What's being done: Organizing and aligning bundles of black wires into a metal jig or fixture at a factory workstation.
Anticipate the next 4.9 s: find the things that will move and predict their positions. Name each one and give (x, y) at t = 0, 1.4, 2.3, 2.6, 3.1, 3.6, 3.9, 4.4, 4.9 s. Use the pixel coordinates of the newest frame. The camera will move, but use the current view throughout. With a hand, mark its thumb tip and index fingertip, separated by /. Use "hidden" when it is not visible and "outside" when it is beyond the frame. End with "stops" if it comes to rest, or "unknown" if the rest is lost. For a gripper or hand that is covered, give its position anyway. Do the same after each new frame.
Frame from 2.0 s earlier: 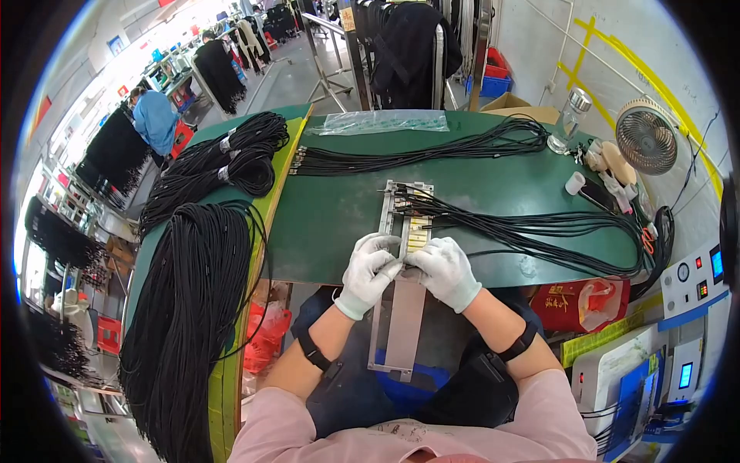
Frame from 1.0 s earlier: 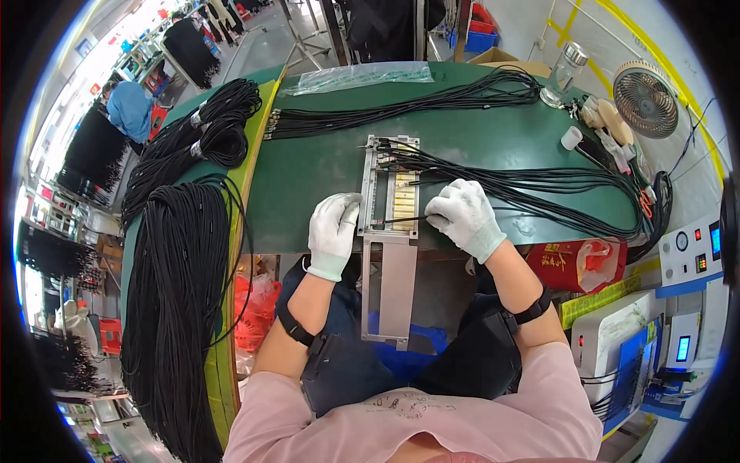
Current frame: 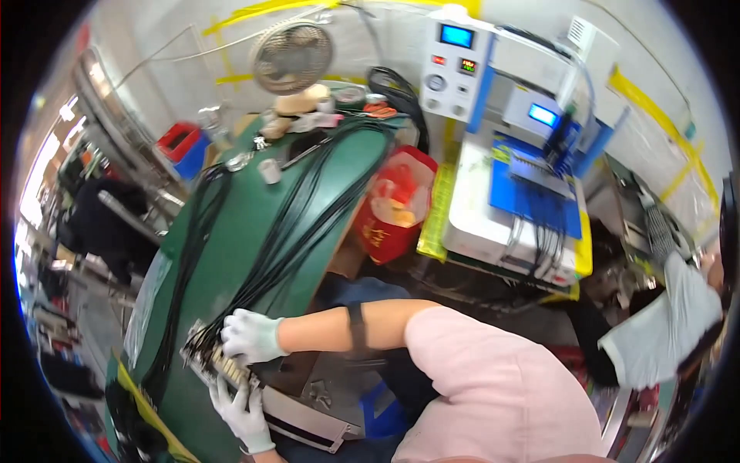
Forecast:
black cable: hidden hidden hidden hidden hidden hidden hidden (228, 343) (237, 375)
left hand: (259, 393)/(245, 380) (229, 387)/(216, 379) (227, 394)/(224, 386) (223, 389)/(219, 382) (242, 386)/(228, 375) (243, 396)/(235, 386) (260, 380)/(249, 370) (238, 377)/(230, 372) (236, 378)/(232, 382)
right hand: (243, 363)/(238, 353) (249, 378)/(249, 370) (252, 354)/(248, 350) (248, 348)/(246, 345) (239, 369)/(240, 364) (220, 337)/(218, 334) (235, 311)/(239, 311) (234, 344)/(224, 337) (246, 372)/(239, 366)

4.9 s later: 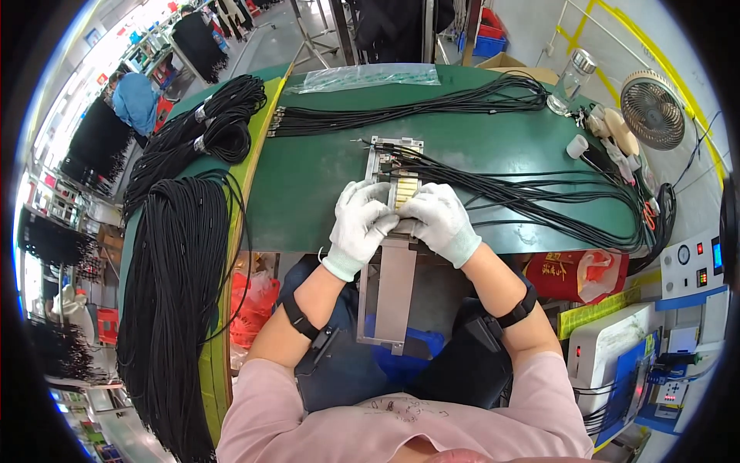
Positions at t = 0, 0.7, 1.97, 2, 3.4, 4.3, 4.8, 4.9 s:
black cable: (395, 213) (414, 212) hidden hidden hidden hidden hidden hidden
black cable: hidden hidden hidden hidden hidden hidden (438, 155) (428, 171)
left hand: (391, 213)/(383, 211) (363, 199)/(360, 195) (382, 206)/(377, 201) (387, 210)/(382, 203) (349, 195)/(350, 186) (402, 223)/(404, 208) (398, 218)/(401, 204) (396, 216)/(397, 203)
right hand: (405, 221)/(408, 211) (428, 214)/(433, 211) (419, 207)/(422, 192) (409, 214)/(412, 197) (415, 205)/(423, 202) (439, 179)/(448, 168) (449, 161)/(451, 157) (441, 178)/(442, 173)

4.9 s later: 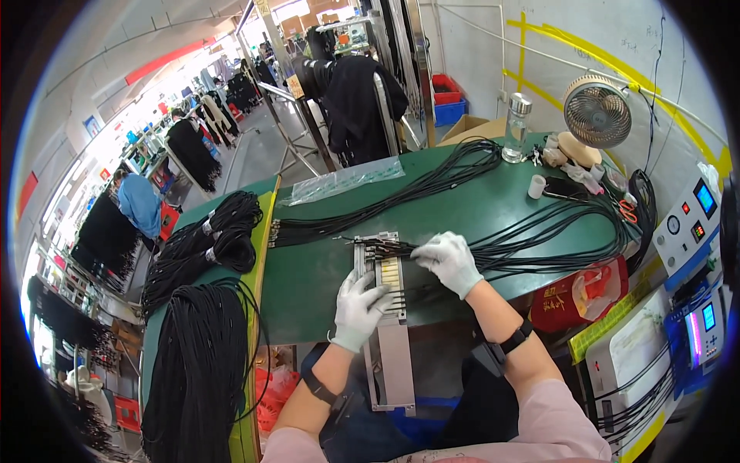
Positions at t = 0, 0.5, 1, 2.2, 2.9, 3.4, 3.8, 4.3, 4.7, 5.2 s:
black cable: (407, 256) (395, 278) (396, 280) hidden hidden hidden hidden hidden hidden hidden
black cable: hidden hidden hidden hidden (415, 246) (380, 285) (396, 274) (400, 275) hidden hidden
left hand: (389, 300)/(388, 289) (370, 292)/(366, 290) (363, 284)/(355, 284) (392, 300)/(391, 283) (386, 298)/(386, 283) (374, 287)/(368, 284) (356, 279)/(354, 275) (352, 280)/(353, 275) (378, 299)/(377, 281) (374, 299)/(377, 285)
right hand: (420, 259)/(419, 254) (404, 282)/(402, 273) (407, 283)/(410, 278) (414, 252)/(421, 246) (424, 248)/(427, 244) (388, 290)/(388, 282) (409, 274)/(409, 269) (414, 270)/(414, 268) (405, 274)/(412, 272) (411, 250)/(414, 250)

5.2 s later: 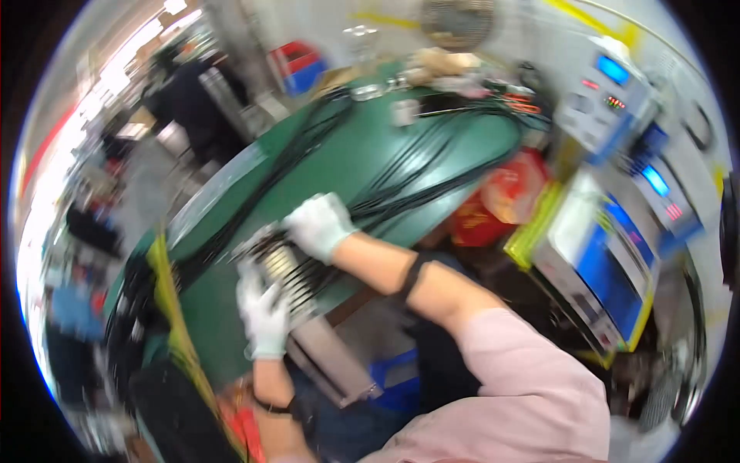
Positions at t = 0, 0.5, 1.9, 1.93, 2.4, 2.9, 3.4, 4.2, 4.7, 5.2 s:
black cable: hidden hidden hidden hidden (287, 209) (275, 272) (274, 266) (289, 254) stops
left hand: (285, 296)/(280, 281) (266, 280)/(263, 278) (285, 278)/(278, 266) (288, 280)/(280, 266) (291, 278)/(284, 268) (269, 275)/(262, 274) (275, 274)/(267, 274) (250, 278)/(246, 272) (252, 280)/(250, 272) (254, 279)/(252, 271)
right hand: (296, 232)/(299, 229) (299, 256)/(292, 247) (302, 253)/(303, 248) (301, 252)/(302, 247) (299, 210)/(301, 204) (283, 274)/(277, 265) (282, 271)/(279, 261) (300, 243)/(296, 239) stops

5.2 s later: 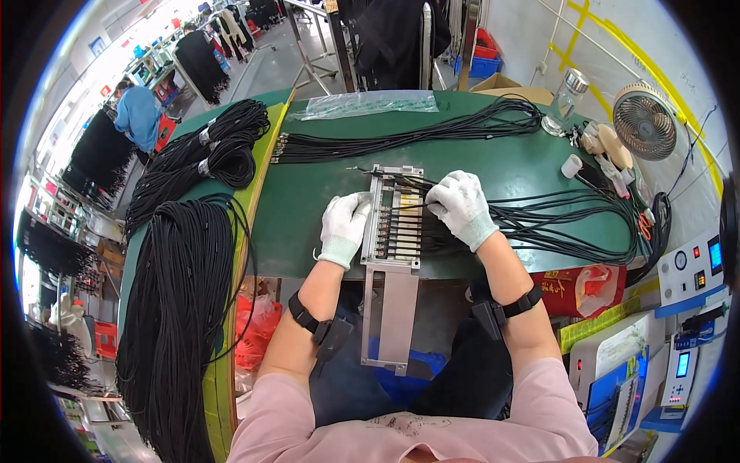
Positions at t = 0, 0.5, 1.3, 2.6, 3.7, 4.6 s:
black cable: hidden hidden hidden hidden (420, 193) (421, 210)
left hand: (364, 204)/(366, 196) (404, 227)/(403, 211) (382, 204)/(378, 201) (369, 199)/(370, 189) (388, 200)/(382, 197) (374, 204)/(370, 202)

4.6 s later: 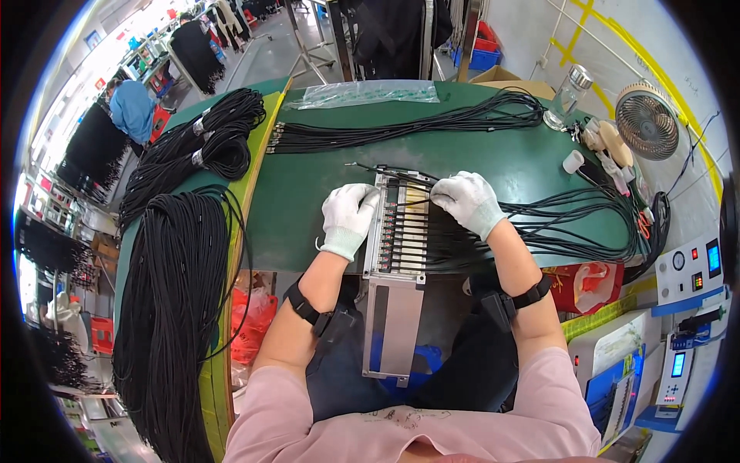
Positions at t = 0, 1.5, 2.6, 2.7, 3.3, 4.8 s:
black cable: hidden (405, 205) (399, 207) (393, 203) (416, 191) hidden
left hand: (373, 195)/(369, 193) (401, 201)/(387, 196) (390, 189)/(388, 192) (388, 190)/(387, 192) (369, 184)/(362, 180) (388, 188)/(382, 186)
right hand: (434, 199)/(437, 196) (400, 217)/(405, 206) (403, 210)/(404, 197) (400, 211)/(401, 198) (431, 194)/(433, 191) (430, 192)/(432, 183)

